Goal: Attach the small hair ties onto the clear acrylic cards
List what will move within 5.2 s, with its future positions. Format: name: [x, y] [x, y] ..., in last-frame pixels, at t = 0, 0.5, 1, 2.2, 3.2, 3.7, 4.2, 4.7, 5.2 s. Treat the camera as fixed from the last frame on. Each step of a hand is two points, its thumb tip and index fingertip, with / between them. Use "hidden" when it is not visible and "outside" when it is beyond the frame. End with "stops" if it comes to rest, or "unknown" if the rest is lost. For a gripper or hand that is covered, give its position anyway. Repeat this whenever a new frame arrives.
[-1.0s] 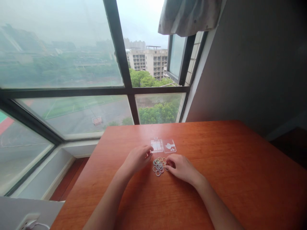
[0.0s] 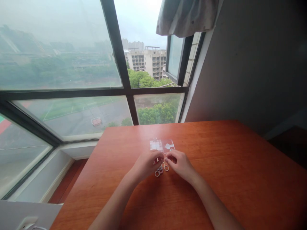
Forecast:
small pale hair tie: [164, 157] [150, 144] hidden hidden hidden hidden hidden hidden hidden
small cream hair tie: [166, 168] [166, 168] [166, 168] [168, 169] [165, 154] [152, 143] hidden hidden hidden
left hand: [161, 161]/[163, 163] [149, 145]/[150, 146] [148, 143]/[149, 143] [147, 145]/[149, 145] [162, 156]/[163, 157] [151, 143]/[152, 144] [148, 143]/[149, 143] [150, 145]/[151, 145] [149, 145]/[150, 145]
right hand: [166, 158]/[166, 161] [170, 160]/[169, 162] [170, 164]/[169, 166] [169, 169]/[170, 170] [167, 156]/[168, 159] [166, 158]/[165, 160] [167, 159]/[166, 161] [165, 165]/[164, 167] [159, 175]/[157, 173]

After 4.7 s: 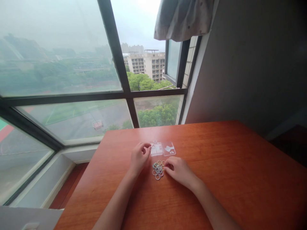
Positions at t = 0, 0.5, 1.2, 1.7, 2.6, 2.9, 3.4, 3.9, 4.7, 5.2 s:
small white hair tie: [157, 177] [158, 177] [164, 157] [162, 154] hidden hidden hidden hidden hidden hidden
left hand: [150, 148]/[151, 148] [149, 148]/[151, 148] [161, 154]/[162, 155] [159, 154]/[160, 155] [149, 147]/[150, 147] stops
right hand: [166, 168]/[165, 170] [160, 178]/[158, 176] [166, 159]/[167, 163] [168, 158]/[167, 158] [159, 171]/[157, 173] [158, 173]/[157, 175] [160, 172]/[159, 174] [160, 176]/[157, 175] [161, 178]/[158, 180] [160, 173]/[158, 175]

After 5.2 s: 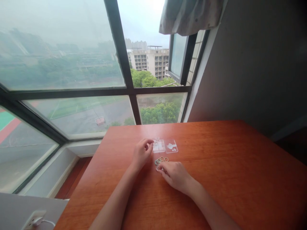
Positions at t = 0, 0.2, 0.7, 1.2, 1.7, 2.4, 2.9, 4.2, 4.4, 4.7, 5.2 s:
small pastel hair tie: [158, 169] [162, 158] [163, 152] [154, 143] hidden hidden hidden hidden hidden hidden hidden
small pastel hair tie: hidden hidden hidden hidden hidden [161, 166] [166, 157] [153, 142] hidden hidden hidden
left hand: [152, 144]/[154, 144] [157, 146]/[158, 148] [162, 151]/[162, 154] [152, 143]/[152, 144] [152, 143]/[153, 143] [152, 144]/[153, 144] [155, 145]/[156, 145] [152, 142]/[152, 143] stops
right hand: [161, 170]/[160, 172] [165, 161]/[164, 163] [168, 157]/[167, 158] [166, 164]/[164, 163] [166, 166]/[165, 168] [163, 165]/[163, 166] [168, 158]/[167, 160] [168, 157]/[167, 160] [167, 159]/[167, 161] [164, 163]/[163, 164] [166, 162]/[166, 163]

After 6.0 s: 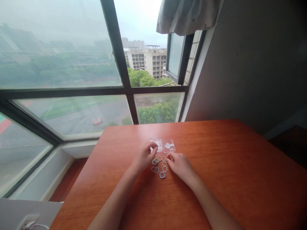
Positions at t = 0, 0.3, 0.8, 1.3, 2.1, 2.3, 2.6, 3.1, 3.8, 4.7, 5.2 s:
small cream hair tie: [166, 158] [166, 159] [166, 153] [151, 141] hidden hidden hidden hidden hidden hidden hidden
small light blue hair tie: [162, 175] [162, 175] [162, 175] [162, 175] [162, 175] [162, 175] [162, 175] [162, 175] [162, 174] [165, 156] [157, 149]
left hand: [156, 149]/[158, 150] [157, 149]/[158, 152] [165, 155]/[165, 157] [149, 142]/[149, 143] [148, 144]/[148, 145] [147, 143]/[148, 144] [146, 144]/[146, 146] [147, 143]/[148, 145] [148, 144]/[149, 145] [156, 149]/[157, 150] [156, 150]/[157, 152]
right hand: [169, 159]/[168, 160] [169, 159]/[168, 161] [169, 154]/[168, 155] [170, 157]/[168, 156] [168, 161]/[166, 162] [168, 165]/[167, 167] [171, 170]/[169, 170] [164, 174]/[164, 174] [166, 173]/[162, 174] [167, 159]/[167, 161] [167, 156]/[166, 158]

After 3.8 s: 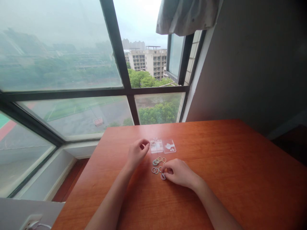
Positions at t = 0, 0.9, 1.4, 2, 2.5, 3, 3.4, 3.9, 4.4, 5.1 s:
small light blue hair tie: [163, 175] [166, 157] [158, 150] [152, 145] hidden hidden hidden hidden hidden hidden
small pale green hair tie: [161, 169] [161, 169] [161, 169] [161, 169] [161, 169] [157, 169] [163, 155] [163, 155] [152, 147] hidden
left hand: [149, 144]/[149, 146] [157, 150]/[158, 151] [157, 150]/[157, 152] [150, 146]/[151, 146] [148, 145]/[150, 145] [149, 145]/[150, 145] [163, 155]/[163, 157] [163, 156]/[164, 159] [151, 148]/[152, 149] [149, 147]/[151, 148]
right hand: [167, 174]/[162, 175] [168, 159]/[167, 161] [168, 157]/[167, 159] [167, 159]/[165, 161] [163, 166]/[161, 167] [163, 166]/[163, 169] [168, 155]/[169, 158] [167, 156]/[168, 158] [162, 164]/[161, 166] [161, 170]/[159, 172]

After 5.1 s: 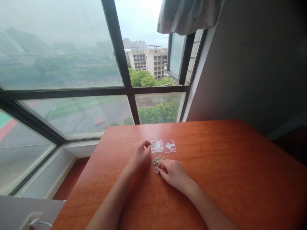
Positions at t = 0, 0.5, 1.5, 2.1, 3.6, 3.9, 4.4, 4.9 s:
small pale blue hair tie: [157, 169] [162, 159] [153, 146] hidden hidden hidden hidden hidden
small pastel hair tie: hidden hidden hidden [161, 166] [165, 156] [165, 154] [157, 149] [153, 145]
left hand: [150, 147]/[151, 148] [158, 151]/[159, 153] [152, 147]/[153, 148] [151, 147]/[152, 148] [157, 150]/[158, 152] [163, 156]/[163, 158] [156, 150]/[157, 152] [151, 148]/[153, 149]
right hand: [162, 169]/[159, 171] [165, 160]/[164, 162] [163, 165]/[161, 169] [165, 165]/[162, 165] [167, 158]/[167, 159] [167, 156]/[167, 157] [166, 157]/[165, 159] [158, 162]/[158, 162]

